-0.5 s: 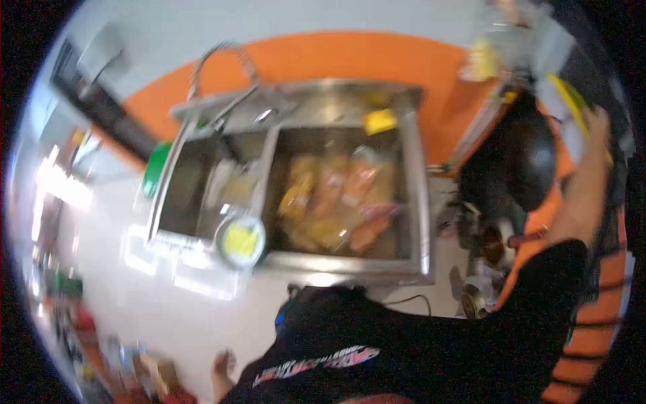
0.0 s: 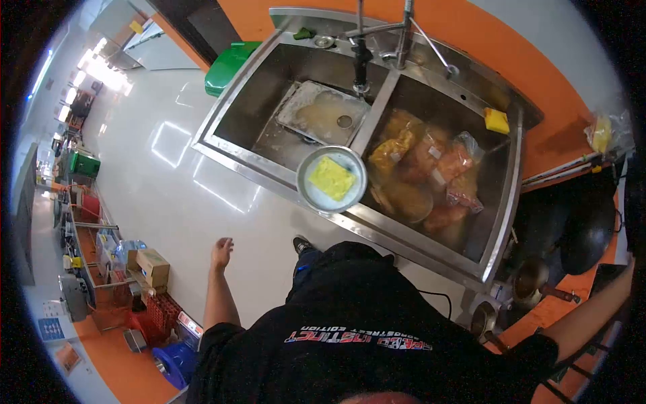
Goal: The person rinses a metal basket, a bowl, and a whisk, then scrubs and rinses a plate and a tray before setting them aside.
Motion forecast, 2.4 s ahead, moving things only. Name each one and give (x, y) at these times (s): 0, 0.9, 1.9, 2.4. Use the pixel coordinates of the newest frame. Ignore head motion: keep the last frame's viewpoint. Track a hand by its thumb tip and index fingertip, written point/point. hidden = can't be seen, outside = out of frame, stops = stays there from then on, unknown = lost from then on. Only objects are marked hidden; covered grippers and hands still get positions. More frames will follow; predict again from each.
rectangular metal tray: (323, 113) (323, 113) (317, 117) (302, 83)
small round metal drain strainer: (344, 121) hidden (332, 112) (298, 127)
left hand: (231, 238)/(232, 239) (261, 124)/(260, 122) (279, 124)/(280, 123) (276, 83)/(278, 83)

